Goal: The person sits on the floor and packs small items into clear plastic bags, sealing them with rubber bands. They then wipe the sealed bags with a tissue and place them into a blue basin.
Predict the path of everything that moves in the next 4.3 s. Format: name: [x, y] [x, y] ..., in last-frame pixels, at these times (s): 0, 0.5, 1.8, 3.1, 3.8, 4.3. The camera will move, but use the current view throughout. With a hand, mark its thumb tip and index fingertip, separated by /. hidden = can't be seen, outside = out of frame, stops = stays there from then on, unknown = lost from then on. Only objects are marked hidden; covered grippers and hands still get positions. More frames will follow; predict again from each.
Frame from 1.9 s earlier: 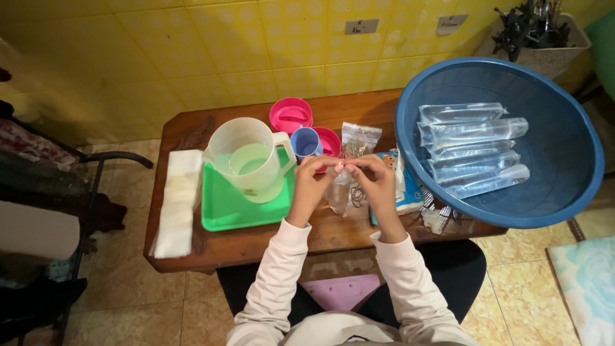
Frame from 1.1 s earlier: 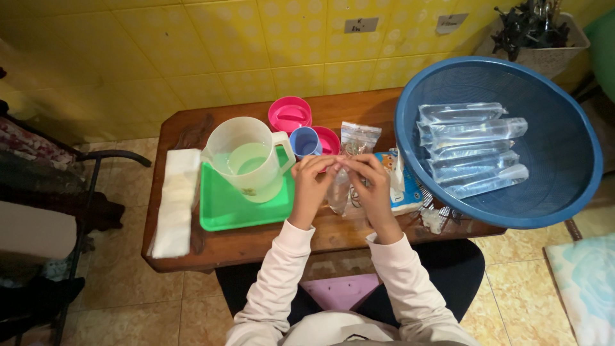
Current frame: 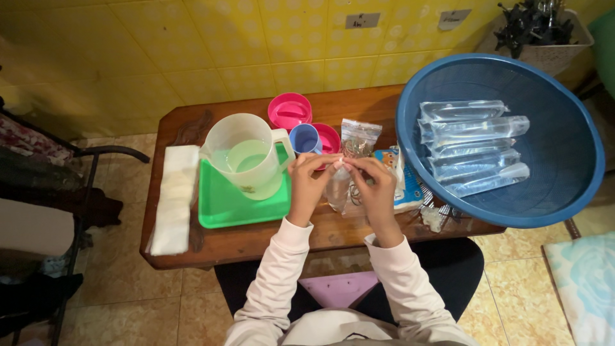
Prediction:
clear water-filled plastic bag: [337, 189] [336, 190] [357, 209] [393, 215] [435, 230] [351, 172]
orange rubber band: [341, 161] [341, 161] [385, 187] [418, 181] hidden hidden
left hand: [343, 165]/[340, 157] [342, 165]/[341, 155] [374, 193]/[373, 188] [409, 189]/[410, 182] [441, 176]/[444, 166] [355, 163]/[353, 161]
right hand: [347, 168]/[347, 158] [346, 169]/[344, 161] [401, 176]/[403, 173] [429, 175]/[427, 177] [407, 175]/[398, 173] [354, 178]/[347, 190]

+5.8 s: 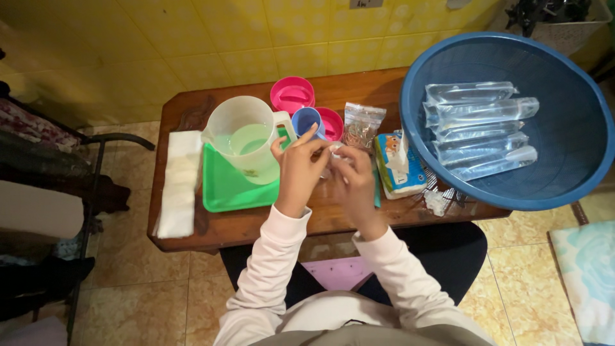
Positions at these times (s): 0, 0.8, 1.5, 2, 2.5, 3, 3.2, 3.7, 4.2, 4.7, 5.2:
orange rubber band: [332, 147] [334, 141] [340, 139] [333, 135] [336, 135] [337, 135] [335, 138] [337, 138] [334, 137] [334, 146] [330, 145]
left hand: [330, 148]/[331, 149] [331, 141]/[329, 136] [339, 140]/[335, 137] [332, 134]/[328, 132] [334, 139]/[333, 130] [335, 142]/[333, 131] [334, 143]/[331, 133] [336, 142]/[328, 139] [332, 139]/[321, 137] [331, 151]/[327, 148] [328, 152]/[327, 145]
right hand: [334, 168]/[331, 160] [341, 148]/[338, 148] [348, 149]/[344, 143] [337, 138]/[339, 134] [340, 137]/[339, 135] [341, 139]/[340, 134] [341, 140]/[337, 136] [344, 129]/[344, 128] [342, 126]/[342, 126] [335, 134]/[339, 132] [332, 136]/[335, 134]

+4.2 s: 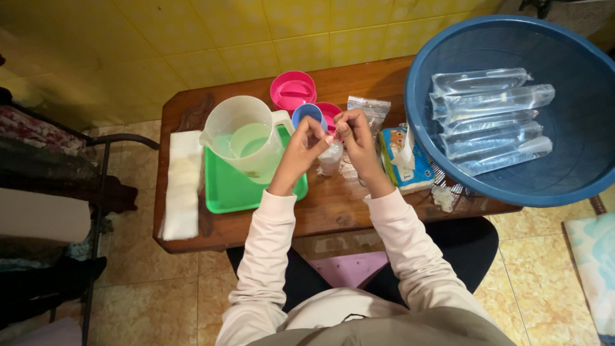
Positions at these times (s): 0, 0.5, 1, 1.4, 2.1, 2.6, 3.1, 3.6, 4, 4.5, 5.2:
left hand: [332, 138]/[320, 136] [332, 150]/[327, 147] [327, 152]/[327, 145] [331, 145]/[332, 144] [332, 137]/[330, 140] [329, 134]/[330, 136] [327, 132]/[325, 134] [330, 138]/[326, 136] [330, 137]/[328, 135] [332, 139]/[331, 138] [315, 124]/[315, 126]
right hand: [341, 125]/[342, 124] [334, 133]/[338, 131] [332, 136]/[334, 133] [342, 126]/[341, 126] [334, 130]/[340, 107] [336, 137]/[338, 126] [333, 142]/[332, 133] [334, 142]/[335, 137] [332, 141]/[338, 135] [333, 141]/[338, 135] [341, 158]/[343, 152]

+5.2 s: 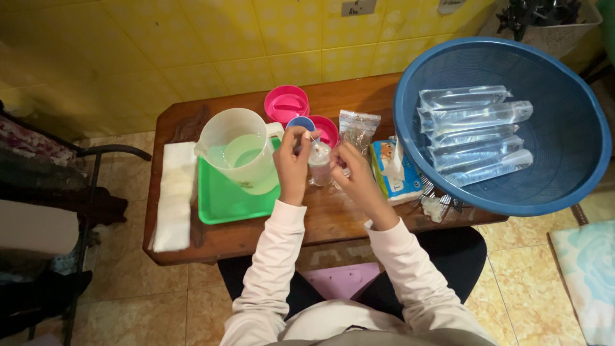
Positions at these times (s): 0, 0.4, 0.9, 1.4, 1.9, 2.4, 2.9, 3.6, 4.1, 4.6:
clear water-filled plastic bag: [320, 163] [323, 163] [326, 156] [362, 152] [584, 136] [542, 164] [502, 173] [498, 161] [486, 154] [484, 148]
orange rubber band: [318, 146] [320, 147] [323, 146] [362, 146] outside [588, 146] [553, 159] hidden hidden hidden
left hand: [308, 134]/[308, 136] [311, 127]/[311, 131] [317, 140]/[321, 140] [379, 162]/[365, 130] [530, 132]/[538, 122] [501, 190]/[523, 151] [484, 185]/[497, 164] [488, 163]/[496, 146] [479, 119]/[490, 103] [453, 129]/[467, 105]
right hand: [333, 166]/[335, 161] [333, 174]/[335, 169] [320, 174]/[334, 145] [353, 164]/[347, 150] [516, 138]/[545, 130] [532, 152]/[580, 154] [521, 164]/[553, 161] [526, 163]/[544, 155] [502, 145]/[536, 141] [492, 134]/[545, 134]

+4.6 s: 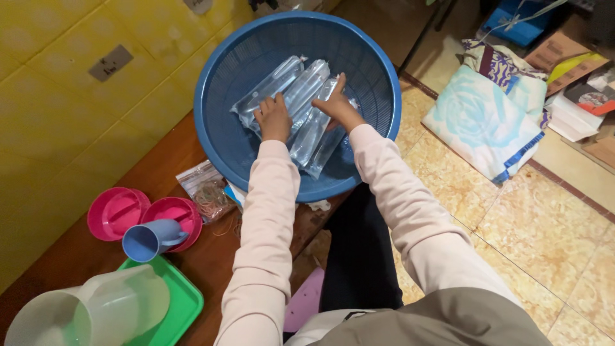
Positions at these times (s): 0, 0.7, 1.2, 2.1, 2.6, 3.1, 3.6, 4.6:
clear water-filled plastic bag: [314, 123] [310, 115] [310, 112] [308, 121] [304, 121] [305, 115] [304, 117] [287, 140]
left hand: [286, 116]/[279, 90] [299, 109]/[278, 98] [291, 107]/[284, 95] [271, 110]/[269, 102] [278, 105]/[273, 104] [290, 109]/[273, 103] [291, 110]/[272, 102] [178, 144]/[205, 164]
right hand: [314, 103]/[350, 73] [322, 89]/[342, 84] [316, 91]/[344, 82] [297, 107]/[289, 93] [301, 101]/[303, 76] [318, 85]/[332, 75] [318, 85]/[332, 74] [294, 80]/[296, 82]

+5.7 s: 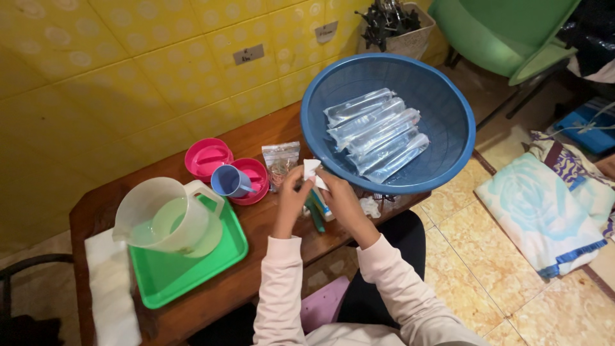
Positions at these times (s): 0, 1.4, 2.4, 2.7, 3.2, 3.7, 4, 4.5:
clear water-filled plastic bag: [384, 132] [388, 137] [375, 136] [380, 149] [380, 135] [383, 145] [388, 150] [412, 141]
white tissue: [313, 174] [438, 137] [384, 138] [398, 107] [388, 132] [387, 120] [395, 121] [427, 112]
left hand: [312, 177]/[309, 167] [385, 131]/[383, 128] [366, 133]/[383, 137] [371, 135]/[385, 141] [370, 125]/[383, 127] [364, 134]/[383, 143] [372, 134]/[384, 137] [400, 163]/[397, 142]
right hand: [320, 187]/[315, 167] [454, 149]/[458, 135] [363, 173]/[365, 148] [375, 138]/[381, 117] [377, 159]/[383, 133] [390, 115]/[389, 103] [399, 104]/[387, 107] [433, 95]/[422, 96]

